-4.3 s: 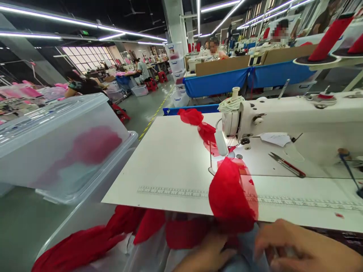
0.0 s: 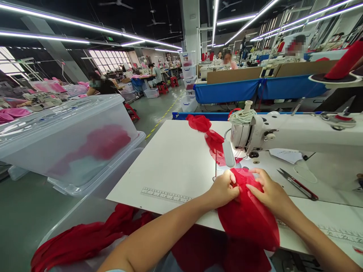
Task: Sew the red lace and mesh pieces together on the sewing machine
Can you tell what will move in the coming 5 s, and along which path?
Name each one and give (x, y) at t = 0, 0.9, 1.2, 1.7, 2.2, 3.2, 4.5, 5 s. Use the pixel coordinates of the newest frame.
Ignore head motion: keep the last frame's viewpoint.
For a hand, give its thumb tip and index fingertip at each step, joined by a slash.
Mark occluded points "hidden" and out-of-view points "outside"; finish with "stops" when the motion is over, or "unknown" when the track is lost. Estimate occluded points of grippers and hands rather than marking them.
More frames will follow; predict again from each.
red lace and mesh piece: (248, 208) (247, 216) (248, 219) (249, 224) (248, 223) (244, 219) (245, 213) (247, 214)
left hand: (237, 191)/(235, 184) (229, 177)/(229, 180) (232, 182)/(232, 178) (231, 179)/(230, 178) (229, 177)/(229, 178) (229, 175)/(228, 176) (237, 182)/(229, 180) (241, 197)/(233, 175)
right hand: (251, 182)/(249, 176) (243, 181)/(232, 178) (246, 180)/(232, 176) (248, 180)/(236, 178) (248, 177)/(238, 177) (248, 175)/(237, 174) (246, 178)/(236, 174) (255, 182)/(238, 174)

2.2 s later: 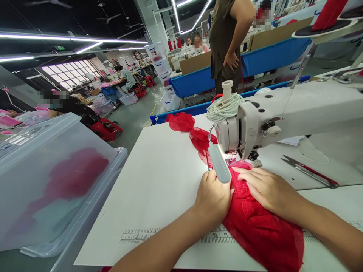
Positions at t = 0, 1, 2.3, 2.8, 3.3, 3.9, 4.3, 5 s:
red lace and mesh piece: (261, 219) (258, 218) (257, 214) (259, 209) (259, 209) (257, 207) (263, 207) (259, 211)
left hand: (228, 186)/(229, 185) (228, 184)/(227, 184) (240, 193)/(229, 189) (250, 216)/(233, 181) (247, 212)/(234, 177) (244, 201)/(231, 184) (246, 207)/(230, 186) (247, 220)/(229, 194)
right hand: (251, 182)/(239, 183) (250, 179)/(237, 179) (249, 184)/(236, 180) (260, 184)/(238, 179) (258, 181)/(236, 177) unknown

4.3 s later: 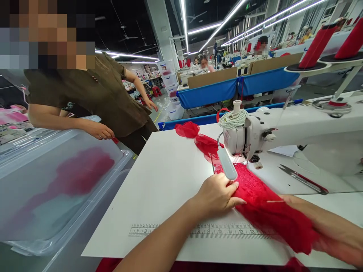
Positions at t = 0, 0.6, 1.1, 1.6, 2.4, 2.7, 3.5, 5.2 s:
red lace and mesh piece: (264, 206) (260, 207) (261, 208) (261, 209) (260, 207) (261, 205) (259, 203) (254, 198)
left hand: (248, 204)/(233, 188) (250, 212)/(232, 195) (251, 214)/(239, 188) (250, 213)/(239, 188) (248, 207)/(238, 181) (250, 205)/(232, 195) (256, 217)/(239, 184) (258, 219)/(239, 184)

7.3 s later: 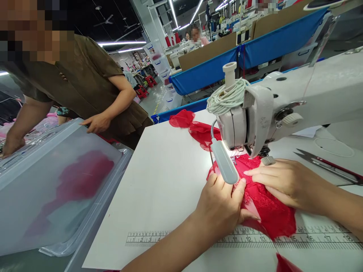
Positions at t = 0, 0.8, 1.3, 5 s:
red lace and mesh piece: (260, 195) (254, 191) (251, 182) (252, 185)
left hand: (266, 225)/(243, 179) (251, 213)/(246, 223) (249, 208)/(241, 205) (234, 187)/(240, 185)
right hand: (265, 177)/(253, 186) (249, 181)/(249, 174) (295, 194)/(284, 170) (268, 181)/(260, 190)

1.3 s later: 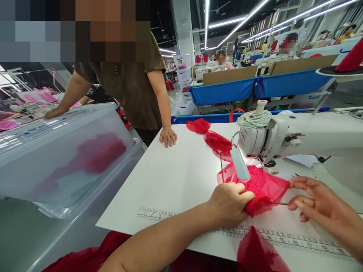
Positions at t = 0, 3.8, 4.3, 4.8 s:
left hand: (248, 208)/(242, 205) (240, 187)/(244, 188) (272, 230)/(248, 190) (268, 226)/(247, 186)
right hand: (288, 201)/(283, 184) (267, 191)/(259, 197) (272, 197)/(255, 192) (272, 194)/(253, 188)

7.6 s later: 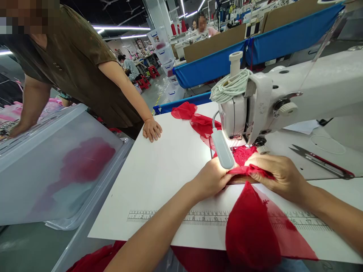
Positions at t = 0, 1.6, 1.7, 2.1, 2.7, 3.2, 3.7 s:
red lace and mesh piece: (243, 162) (246, 170) (244, 170) (240, 169) stops
left hand: (237, 173)/(230, 182) (258, 205)/(237, 185) (256, 206)/(233, 187) (256, 210)/(234, 184) (254, 209)/(235, 184) (251, 204)/(237, 177) (257, 215)/(239, 171)

